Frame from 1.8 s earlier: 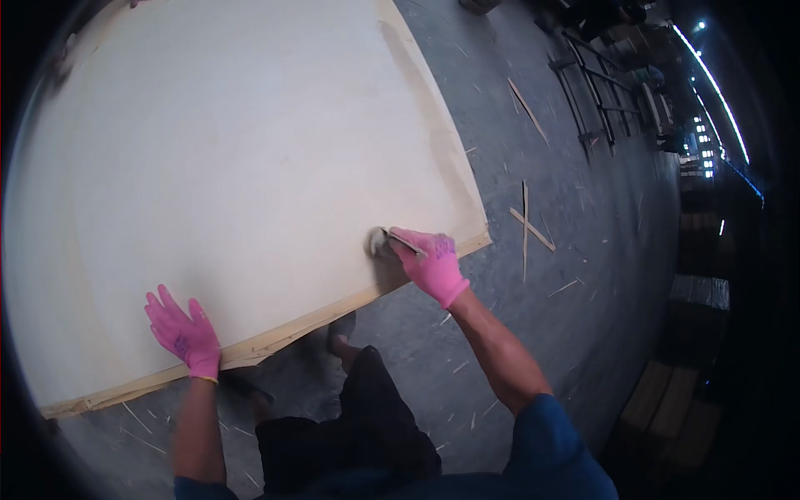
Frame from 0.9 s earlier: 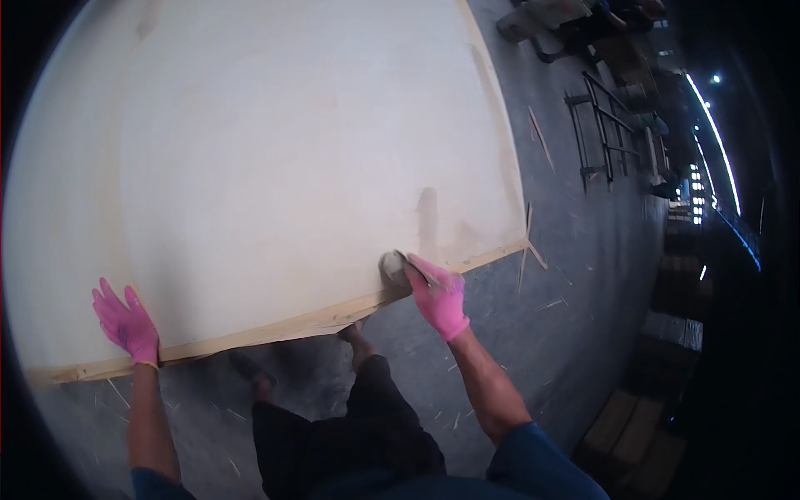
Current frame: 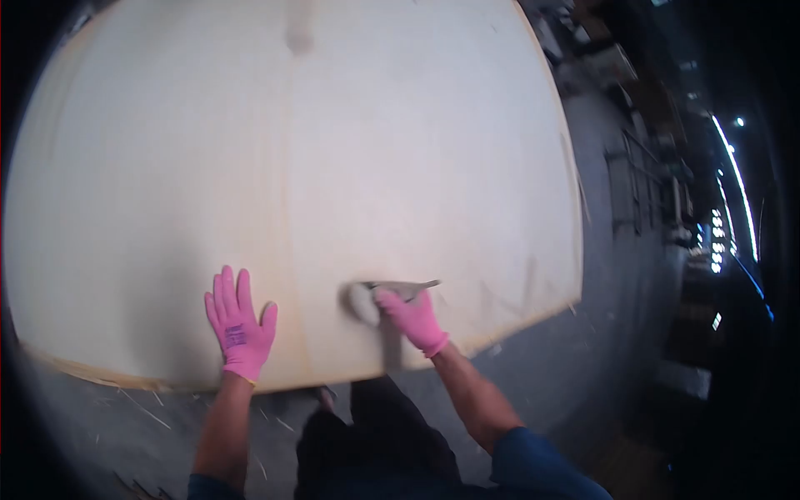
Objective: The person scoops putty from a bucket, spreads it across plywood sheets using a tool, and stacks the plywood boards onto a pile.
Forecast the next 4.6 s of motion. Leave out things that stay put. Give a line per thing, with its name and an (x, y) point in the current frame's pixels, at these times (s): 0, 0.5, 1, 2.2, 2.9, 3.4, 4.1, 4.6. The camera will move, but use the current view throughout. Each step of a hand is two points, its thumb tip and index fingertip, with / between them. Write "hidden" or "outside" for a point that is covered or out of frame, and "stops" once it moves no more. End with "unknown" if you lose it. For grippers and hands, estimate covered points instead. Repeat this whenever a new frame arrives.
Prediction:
putty scraper: (385, 294) (301, 43) (269, 263) (319, 372) (292, 239) (295, 28) (117, 296) (101, 345)
left hand: (256, 297)/(222, 268) (147, 219)/(116, 210) (119, 264)/(100, 237) (93, 298)/(76, 280) (112, 217)/(98, 186) (114, 186)/(99, 158) (56, 250)/(48, 226) (35, 297)/(27, 286)
right hand: (380, 289)/(378, 294) (301, 43)/(303, 44) (284, 275)/(271, 249) (314, 373)/(317, 361) (296, 233)/(298, 225) (292, 27)/(302, 34) (114, 301)/(118, 291) (104, 350)/(99, 337)

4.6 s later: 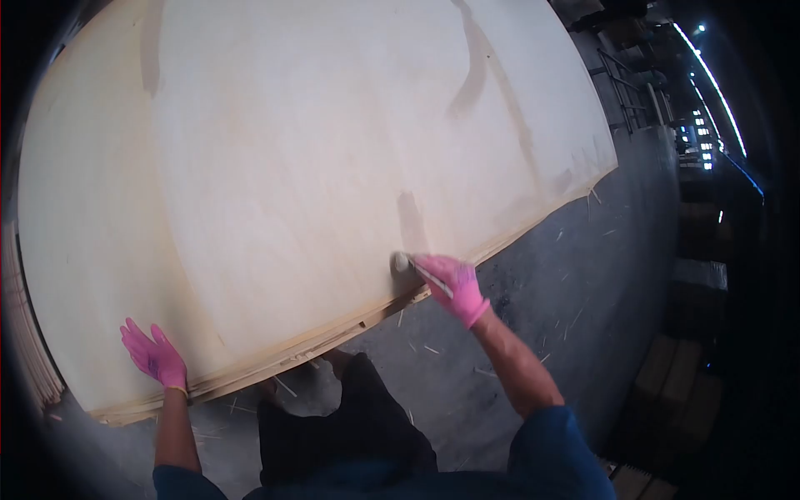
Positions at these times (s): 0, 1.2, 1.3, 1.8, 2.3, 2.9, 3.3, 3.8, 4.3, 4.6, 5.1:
putty scraper: (415, 266) (134, 185) (155, 236) (188, 318) (165, 383) (98, 399) (78, 357) (88, 402) (117, 419) (142, 393) (71, 397)
left hand: (151, 327)/(127, 320) (90, 292)/(69, 290) (92, 300)/(71, 293) (165, 448)/(152, 431) (146, 458)/(141, 446) (102, 458)/(99, 448) (99, 455)/(97, 446) (81, 432)/(80, 424) unknown
right hand: (421, 269)/(413, 257) (142, 190)/(133, 180) (167, 246)/(151, 230) (204, 329)/(184, 310) (166, 390)/(163, 378) (102, 405)/(99, 395) (80, 363)/(81, 358) (92, 408)/(86, 399) (115, 418)/(117, 411) (139, 394)/(145, 389) (73, 402)/(75, 399)

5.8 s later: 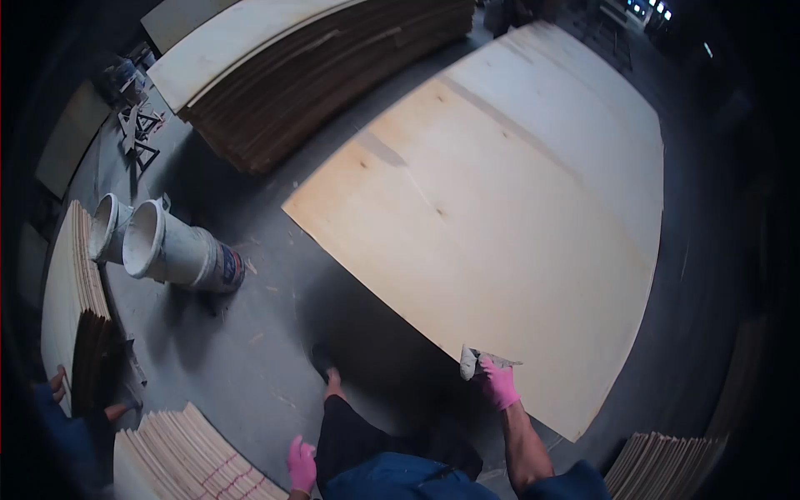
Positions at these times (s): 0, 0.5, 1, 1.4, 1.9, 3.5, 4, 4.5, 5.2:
putty scraper: (481, 359) (413, 209) (400, 152) (314, 178) hidden hidden hidden hidden hidden
large plywood sheet: (531, 156) (531, 156) (531, 156) (531, 156) (531, 156) (543, 95) (516, 56) (483, 17) outside
left hand: (313, 455)/(305, 444) (212, 258)/(216, 255) (236, 180)/(239, 181) (276, 118)/(283, 122) unknown
right hand: (491, 368)/(489, 361) (405, 209)/(415, 200) (398, 152)/(401, 151) (308, 177)/(316, 179) unknown

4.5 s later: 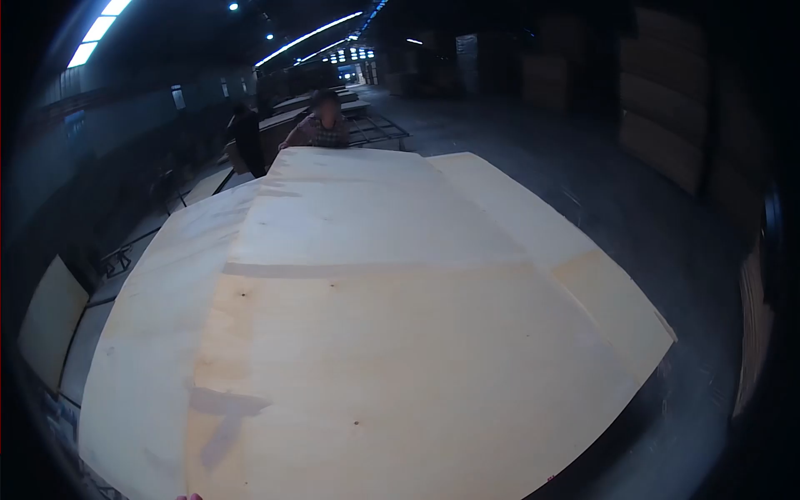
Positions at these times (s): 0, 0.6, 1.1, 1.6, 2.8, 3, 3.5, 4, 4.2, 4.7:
large plywood sheet: (381, 269) (257, 245) (104, 297) (127, 396) (156, 363) (181, 354) stops
left hand: (196, 499)/outside outside outside outside (137, 487)/(127, 467) outside outside unknown
right hand: (555, 427)/(542, 420) (219, 440)/(257, 335) unknown

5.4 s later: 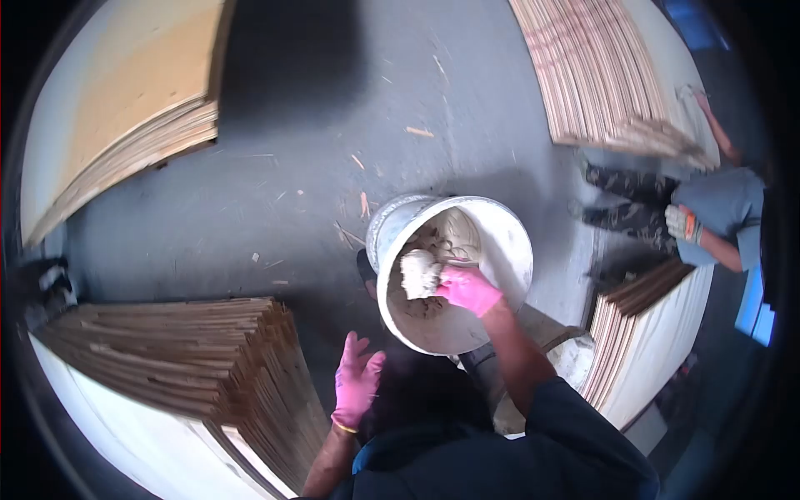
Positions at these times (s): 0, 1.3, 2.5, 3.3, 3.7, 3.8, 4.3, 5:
putty scraper: (436, 271) outside outside outside outside outside outside outside
left hand: (381, 358)/(353, 337) outside outside outside outside outside outside outside
right hand: (431, 294)/(436, 285) outside outside outside outside outside outside outside

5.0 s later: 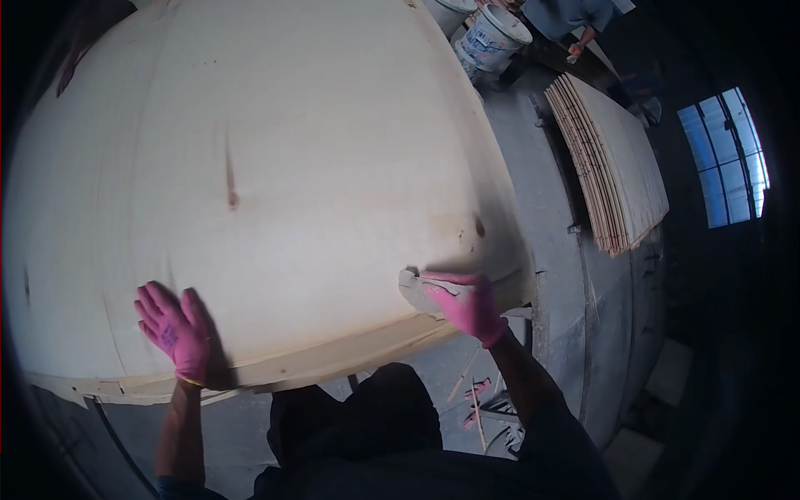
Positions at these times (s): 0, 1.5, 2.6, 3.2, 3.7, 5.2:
putty scraper: (429, 282) (98, 127) (94, 375) (23, 287) hidden hidden
left hand: (186, 295)/(148, 284) (41, 269)/(31, 263) (34, 333)/(27, 326) unknown
right hand: (431, 289)/(428, 278) (91, 131)/(106, 117) (96, 383)/(94, 371) (21, 293)/(27, 288) unknown

